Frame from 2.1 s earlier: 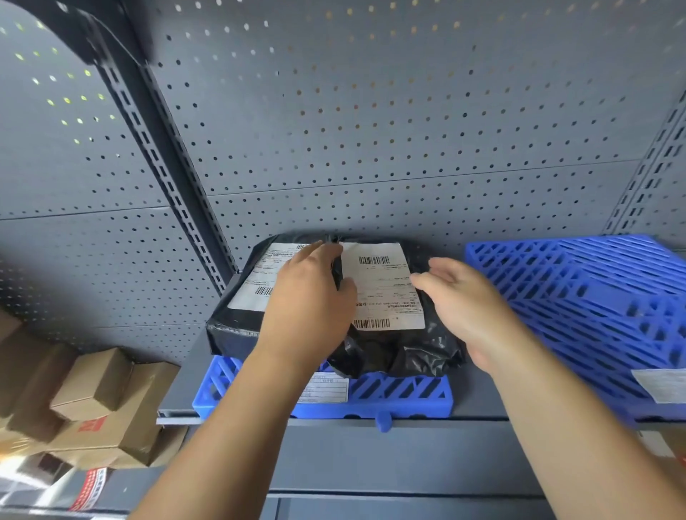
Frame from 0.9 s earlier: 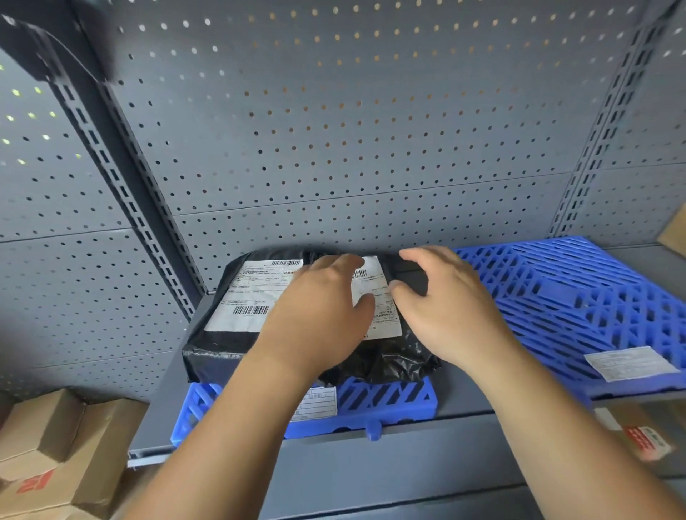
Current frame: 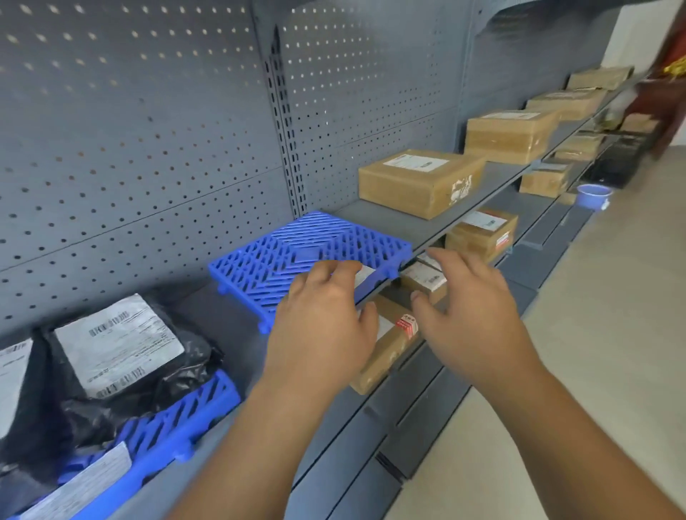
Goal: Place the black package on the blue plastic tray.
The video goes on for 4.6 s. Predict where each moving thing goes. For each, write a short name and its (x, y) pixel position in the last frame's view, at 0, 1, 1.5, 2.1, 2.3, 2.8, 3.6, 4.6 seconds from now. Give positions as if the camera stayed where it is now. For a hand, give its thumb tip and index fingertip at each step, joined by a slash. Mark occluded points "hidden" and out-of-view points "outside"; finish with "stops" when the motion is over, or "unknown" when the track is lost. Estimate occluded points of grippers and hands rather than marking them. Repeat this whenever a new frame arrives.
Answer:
left hand: (369, 297)/(356, 257) outside outside outside outside outside outside (652, 97)/(648, 95)
right hand: (419, 294)/(428, 250) outside outside outside outside outside outside (660, 100)/(658, 97)

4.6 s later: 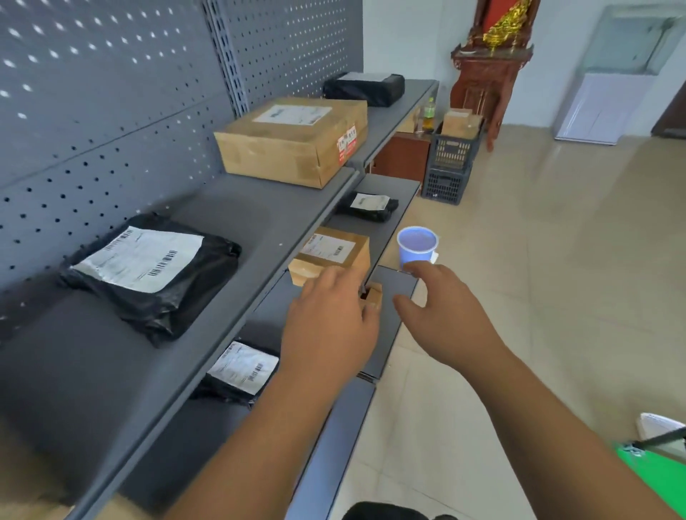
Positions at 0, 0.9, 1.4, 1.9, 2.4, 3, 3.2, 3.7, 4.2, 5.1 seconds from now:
flat black package with tapered white label: (150, 273) (150, 273) (159, 269) (168, 266) (154, 242) outside hidden hidden hidden hidden
left hand: (368, 300)/(362, 278) (140, 263)/(90, 244) (135, 285)/(145, 297) (148, 273)/(156, 280) (141, 252)/(115, 256) unknown
right hand: (399, 297)/(397, 269) (198, 217)/(185, 205) (183, 241)/(172, 217) (189, 234)/(175, 229) (191, 217)/(162, 208) outside unknown

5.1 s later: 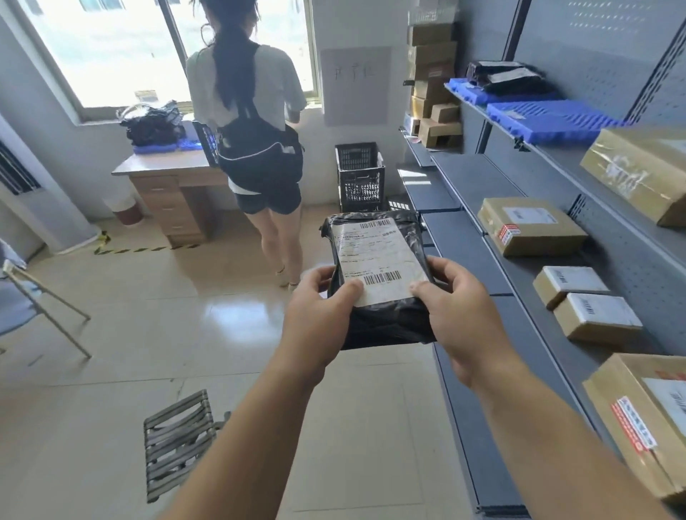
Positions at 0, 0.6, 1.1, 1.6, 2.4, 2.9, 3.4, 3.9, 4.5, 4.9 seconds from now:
flat black package with tapered white label: (379, 279) (404, 157) (389, 127) (377, 98) (424, 59) (474, 40) (496, 40) (489, 40) (477, 42) (475, 36)
left hand: (358, 283)/(348, 269) (393, 152)/(390, 150) (380, 122)/(377, 123) (368, 96)/(367, 97) (417, 56)/(415, 58) (467, 43)/(470, 41) (496, 42)/(502, 44) (490, 42)/(493, 43) (482, 38)/(489, 34) (481, 29)/(491, 21)
right hand: (416, 285)/(412, 259) (428, 158)/(427, 145) (406, 123)/(404, 118) (390, 98)/(388, 87) (435, 60)/(436, 54) (482, 46)/(492, 40) (504, 50)/(513, 42) (495, 49)/(510, 43) (486, 38)/(505, 37) (488, 42)/(504, 35)

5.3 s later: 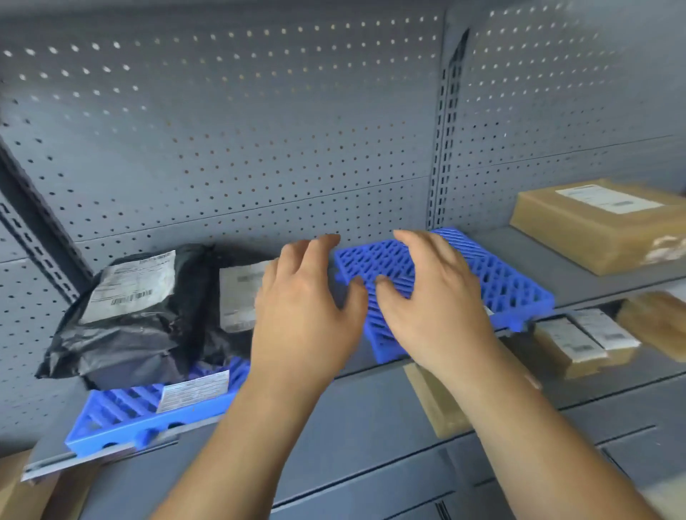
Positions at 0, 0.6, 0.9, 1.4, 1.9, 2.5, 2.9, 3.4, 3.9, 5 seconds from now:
left hand: (358, 278)/(335, 237) outside outside outside outside outside outside outside outside outside
right hand: (381, 277)/(397, 236) outside outside outside outside outside outside outside outside outside

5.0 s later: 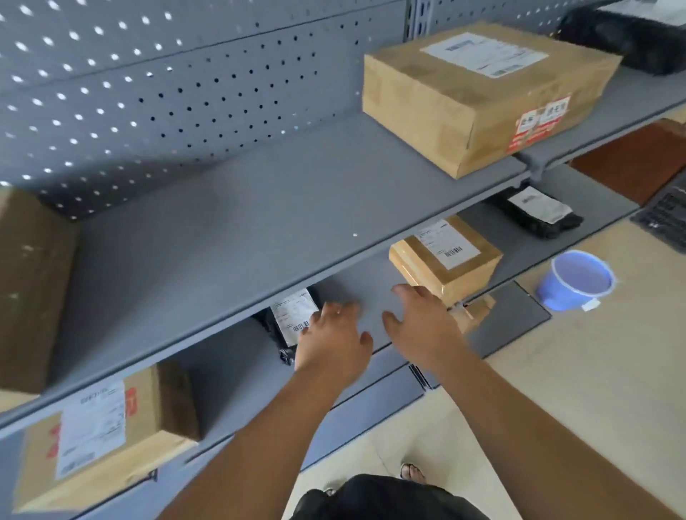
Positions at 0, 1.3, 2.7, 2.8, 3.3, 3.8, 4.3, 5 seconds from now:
small black package with white label: (292, 319) (297, 327) outside outside hidden hidden hidden hidden
left hand: (364, 331)/(354, 307) (286, 342)/(290, 341) outside outside unknown
right hand: (386, 312)/(395, 290) (324, 327)/(320, 327) outside outside unknown

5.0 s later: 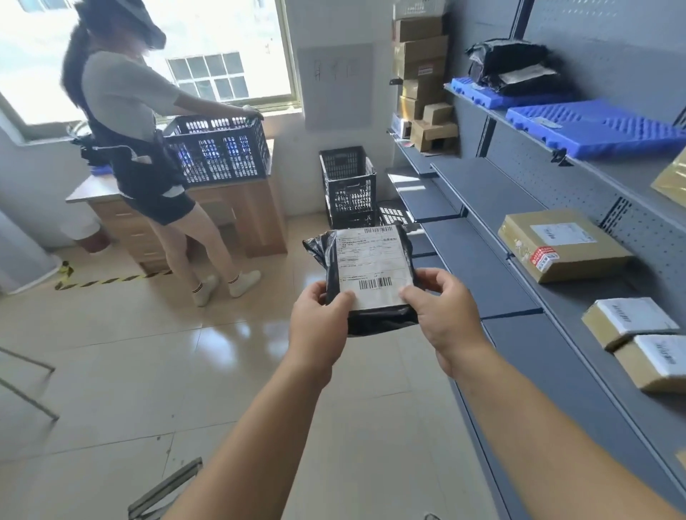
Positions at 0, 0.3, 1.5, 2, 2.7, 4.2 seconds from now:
small black package with white label: (370, 278) (375, 204) (385, 90) (467, 50) (530, 35) (511, 49)
left hand: (349, 295)/(352, 287) (361, 212)/(362, 209) (372, 90)/(375, 89) (452, 53)/(457, 51) (520, 41)/(524, 34) (523, 69)/(545, 59)
right hand: (402, 288)/(405, 274) (401, 209)/(405, 199) (395, 90)/(400, 88) (476, 59)/(482, 54) (539, 47)/(547, 45) (527, 79)/(549, 68)

